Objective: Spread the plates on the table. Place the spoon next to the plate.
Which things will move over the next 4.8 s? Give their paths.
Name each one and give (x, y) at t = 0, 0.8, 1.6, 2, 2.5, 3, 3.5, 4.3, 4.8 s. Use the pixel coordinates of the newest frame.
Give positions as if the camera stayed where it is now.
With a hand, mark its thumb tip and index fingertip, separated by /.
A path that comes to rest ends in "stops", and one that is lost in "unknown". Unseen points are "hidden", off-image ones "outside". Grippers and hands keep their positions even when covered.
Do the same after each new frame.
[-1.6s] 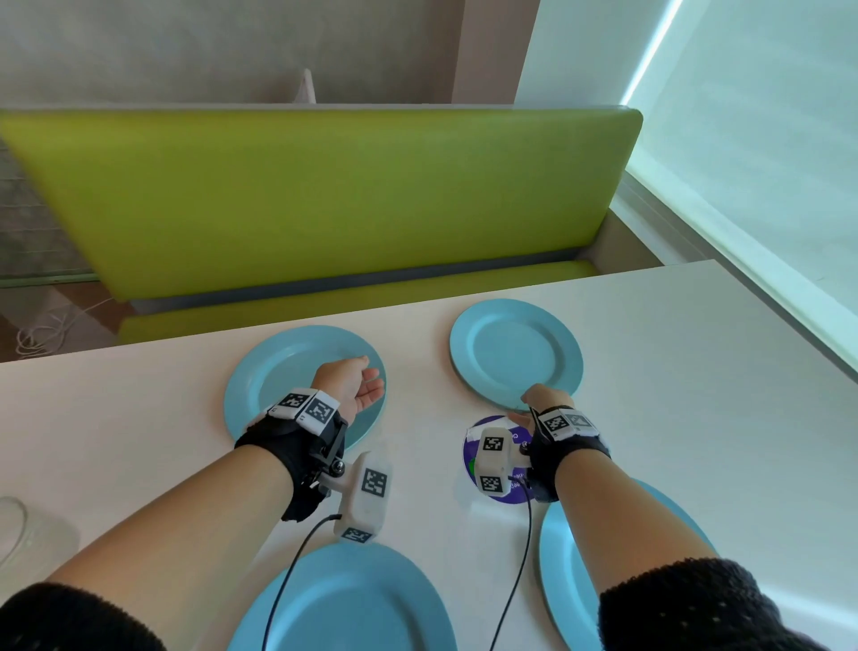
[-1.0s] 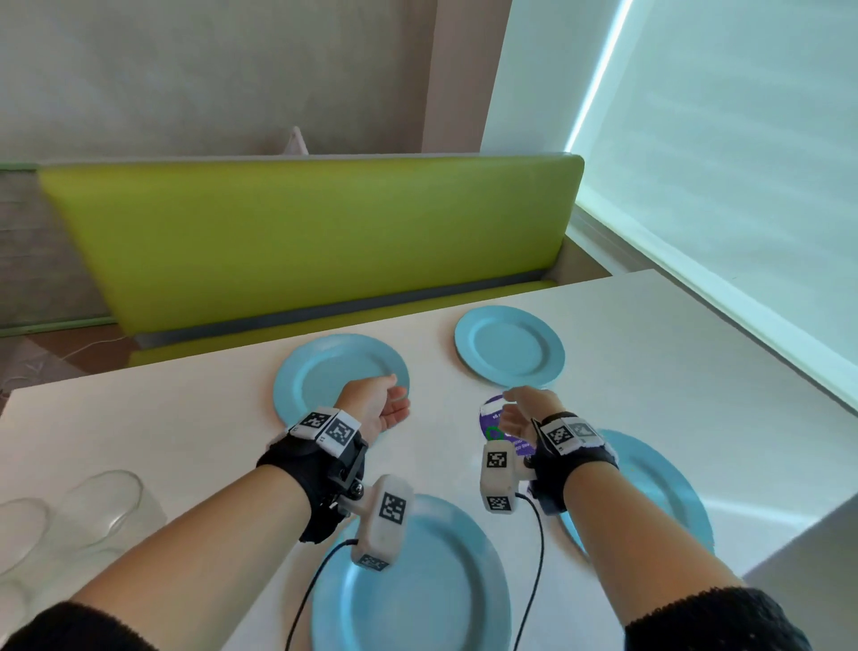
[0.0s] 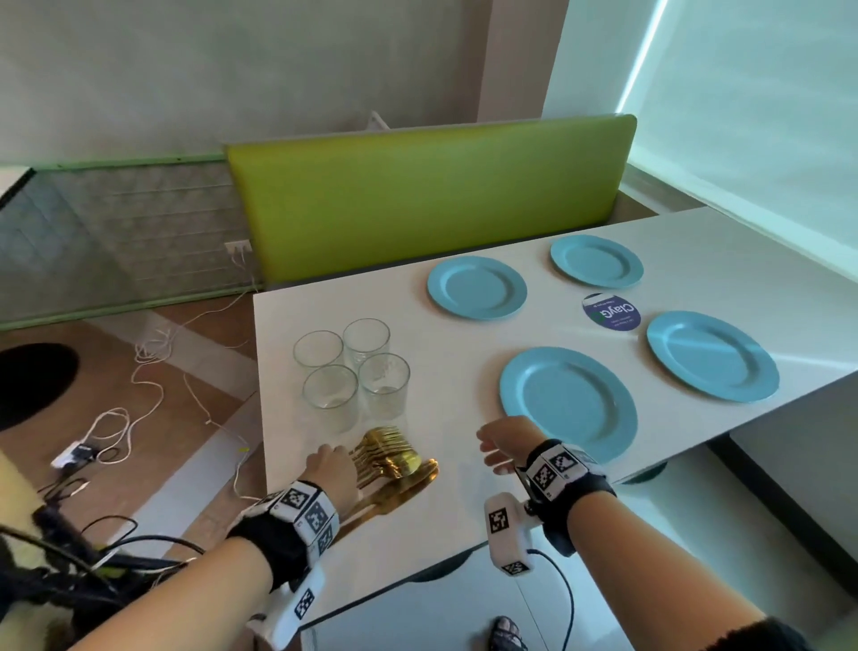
bunch of gold forks and spoons: (373, 459) (366, 457) (513, 381) (552, 334) (557, 319) (557, 317) (560, 318) (632, 301) (649, 284)
gold spoon: hidden hidden hidden (585, 357) (617, 392) (606, 391) (607, 391) (591, 409) (591, 409)
left hand: (357, 474)/(339, 448) (365, 464)/(355, 468) (521, 392)/(524, 391) (561, 345)/(561, 342) (563, 331)/(564, 328) (563, 329)/(562, 323) (566, 329)/(566, 323) (639, 312)/(641, 307) (654, 293)/(659, 288)
right hand: (482, 434)/(480, 442) (498, 457)/(493, 456) (522, 376)/(522, 380) (590, 347)/(597, 350) (629, 376)/(625, 380) (631, 371)/(628, 384) (628, 374)/(619, 381) (639, 297)/(637, 301) (718, 294)/(718, 296)

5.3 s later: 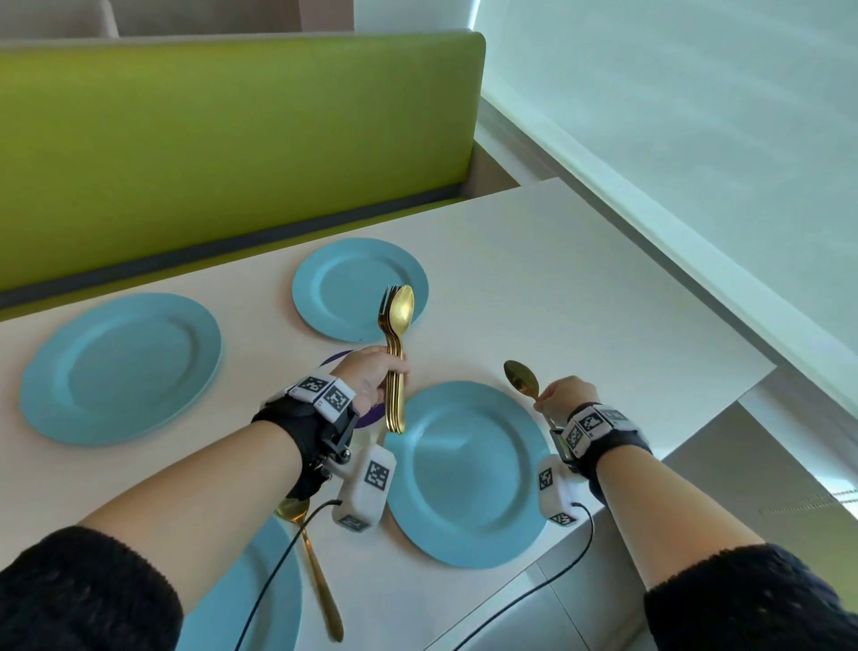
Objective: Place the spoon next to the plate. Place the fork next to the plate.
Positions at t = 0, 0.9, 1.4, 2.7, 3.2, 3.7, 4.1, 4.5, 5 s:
bunch of gold forks and spoons: (395, 353) (411, 362) (374, 374) (276, 290) (283, 291) (286, 295) (284, 295) (254, 299) (187, 284)
gold spoon: (542, 404) (531, 403) (509, 388) stops
gold spoon: hidden hidden (396, 364) (431, 262) (421, 260) (419, 258) (426, 267) stops
gold spoon: hidden hidden hidden hidden hidden hidden (290, 301) (259, 316) (259, 274)
left hand: (406, 373)/(406, 363) (421, 382)/(420, 372) (389, 400)/(388, 393) (289, 301)/(290, 297) (283, 308)/(293, 297) (290, 312)/(294, 302) (295, 315)/(297, 304) (271, 321)/(277, 314) (187, 283)/(195, 284)
right hand: (537, 399)/(544, 404) (548, 405)/(538, 414) (396, 375)/(389, 366) (437, 272)/(452, 276) (433, 268)/(437, 272) (414, 242)/(428, 260) (312, 278)/(312, 275) (273, 299)/(273, 306) (285, 271)/(283, 282)

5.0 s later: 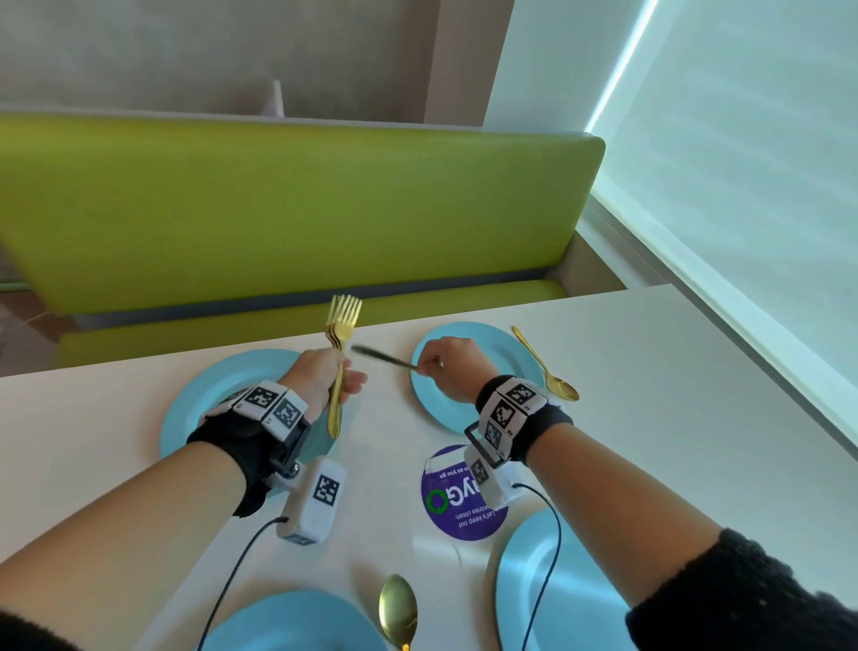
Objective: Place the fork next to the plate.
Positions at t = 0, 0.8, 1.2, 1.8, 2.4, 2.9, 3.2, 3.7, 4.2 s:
bunch of gold forks and spoons: (338, 362) (302, 372) (295, 376) (302, 377) (272, 407) (265, 413) (261, 379) (293, 370) (299, 366)
gold spoon: (406, 364) (356, 420) (351, 414) stops
gold fork: hidden hidden hidden hidden (277, 433) (309, 425) (401, 393) (397, 399) (396, 388)
left hand: (337, 359)/(347, 365) (310, 382)/(315, 379) (305, 387)/(309, 381) (309, 388)/(315, 383) (293, 431)/(295, 428) (287, 396)/(288, 421) (261, 382)/(272, 384) (294, 376)/(305, 374) (302, 370)/(314, 368)
right hand: (426, 361)/(419, 370) (355, 411)/(367, 423) (357, 413)/(362, 417) (353, 399)/(364, 412) (297, 406)/(283, 406) (329, 413)/(324, 418) (403, 391)/(406, 395) (399, 401)/(406, 403) (406, 395)/(414, 396)

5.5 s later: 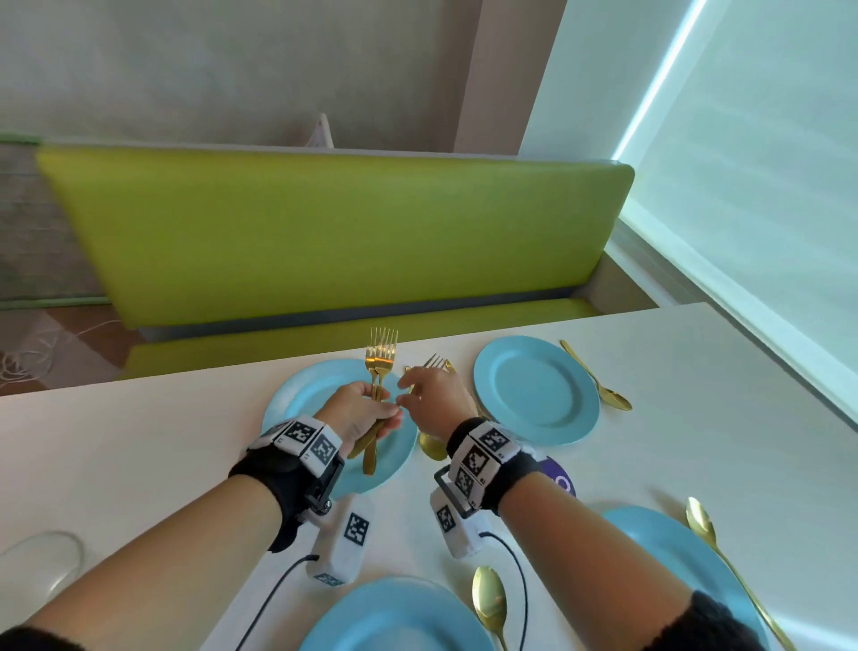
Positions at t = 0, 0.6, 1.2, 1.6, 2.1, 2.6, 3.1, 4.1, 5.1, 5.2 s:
bunch of gold forks and spoons: (375, 396) (212, 413) (163, 415) (164, 412) (168, 413) (178, 409) (295, 465) hidden hidden hidden
gold fork: (399, 403) (304, 451) (259, 460) (253, 450) (267, 435) (257, 448) stops
gold fork: hidden hidden hidden hidden hidden hidden (316, 465) (567, 650) (577, 631) (578, 631)
gold fork: hidden hidden hidden hidden hidden hidden hidden (432, 551) (457, 559) (459, 562)
left hand: (395, 409)/(389, 398) (225, 421)/(227, 435) (162, 424)/(181, 421) (167, 419)/(174, 419) (169, 421)/(176, 418) (174, 419)/(190, 413) (306, 483)/(312, 471) (432, 574)/(442, 541) (461, 578)/(470, 553) (463, 581)/(471, 557)
right hand: (400, 393)/(398, 385) (302, 453)/(299, 455) (245, 468)/(261, 472) (246, 465)/(251, 464) (248, 448)/(273, 447) (228, 426)/(254, 438) (310, 458)/(305, 484) outside (578, 647)/(605, 642) (579, 646)/(606, 637)

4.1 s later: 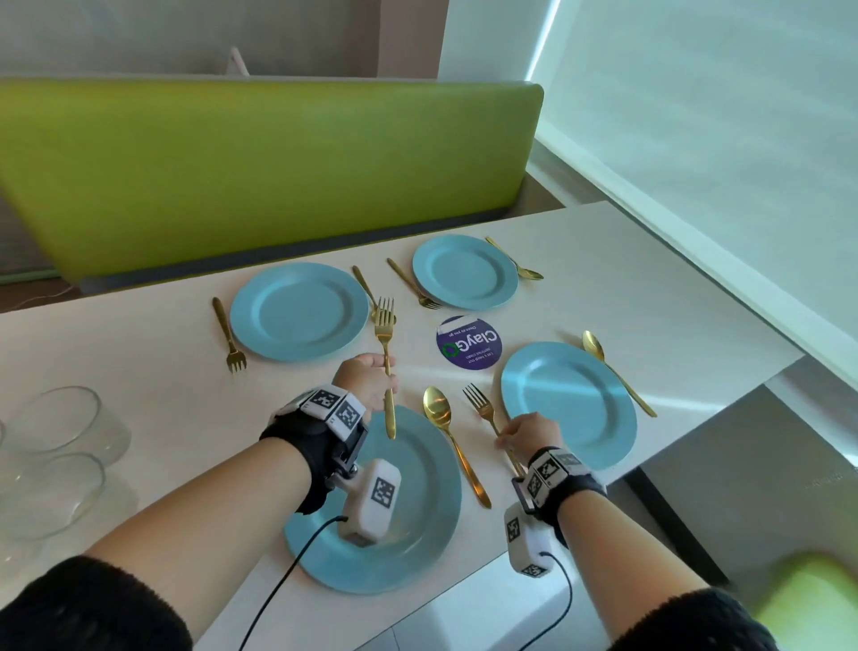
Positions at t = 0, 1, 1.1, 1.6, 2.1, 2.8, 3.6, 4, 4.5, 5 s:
gold fork: (387, 365) (403, 368) (405, 369) (406, 399) (354, 467) (278, 535) (297, 511) (299, 508) (293, 515) (279, 489)
left hand: (389, 381)/(395, 363) (412, 383)/(417, 366) (413, 384)/(418, 367) (410, 392)/(422, 397) (329, 457)/(333, 471) (136, 573)/(136, 576) (109, 586)/(125, 586) (111, 589)/(114, 596) outside outside
right hand: (497, 441)/(499, 440) (505, 428)/(524, 424) (505, 427)/(524, 420) (410, 410)/(423, 418) (337, 489)/(341, 505) (248, 585)/(269, 571) (271, 556)/(305, 543) (275, 552)/(309, 536) (243, 552)/(287, 549) (204, 604)/(232, 608)

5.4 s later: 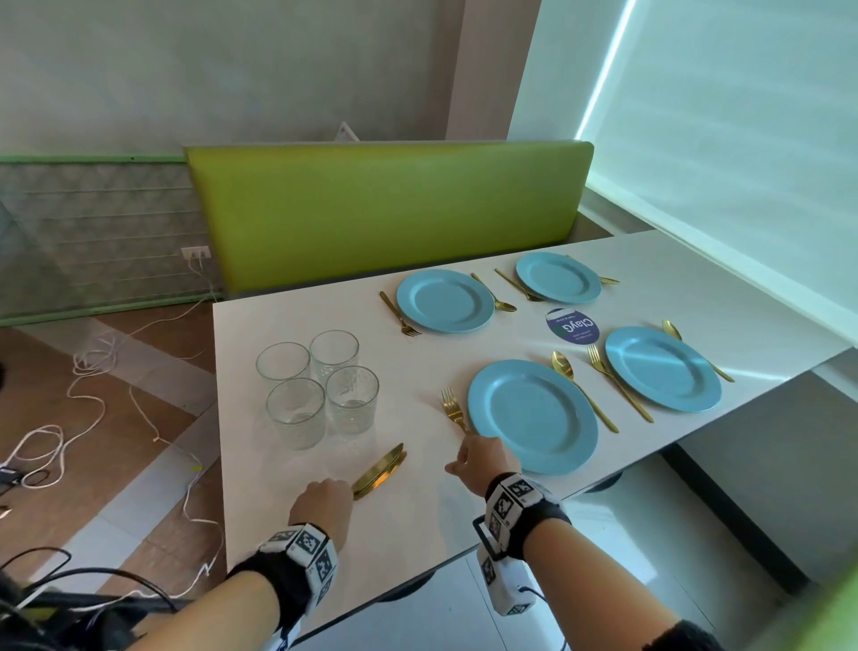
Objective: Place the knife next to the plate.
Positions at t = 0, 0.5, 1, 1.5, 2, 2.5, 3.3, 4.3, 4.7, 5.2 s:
bunch of gold knives: (362, 486) (370, 466) (417, 432) (396, 412) (398, 408) (399, 410) (406, 415) (467, 399) (512, 361) (542, 315)
gold knife: hidden hidden hidden (448, 447) (446, 440) (449, 436) (454, 433) (469, 464) stops
gold knife: hidden hidden hidden hidden hidden hidden hidden hidden (536, 372) (600, 373)
left hand: (327, 498)/(334, 493) (347, 482)/(351, 479) (424, 449)/(426, 449) (402, 429)/(408, 425) (404, 425)/(410, 424) (406, 427)/(410, 424) (412, 432)/(417, 430) (475, 423)/(478, 419) (515, 388)/(516, 380) (532, 341)/(539, 335)
right hand: (447, 463)/(464, 459) (434, 471)/(445, 470) (417, 434)/(415, 446) (445, 445)/(447, 447) (453, 445)/(455, 448) (459, 443)/(460, 445) (472, 444)/(468, 447) (474, 407)/(475, 417) (532, 376)/(534, 382) (610, 384)/(604, 389)

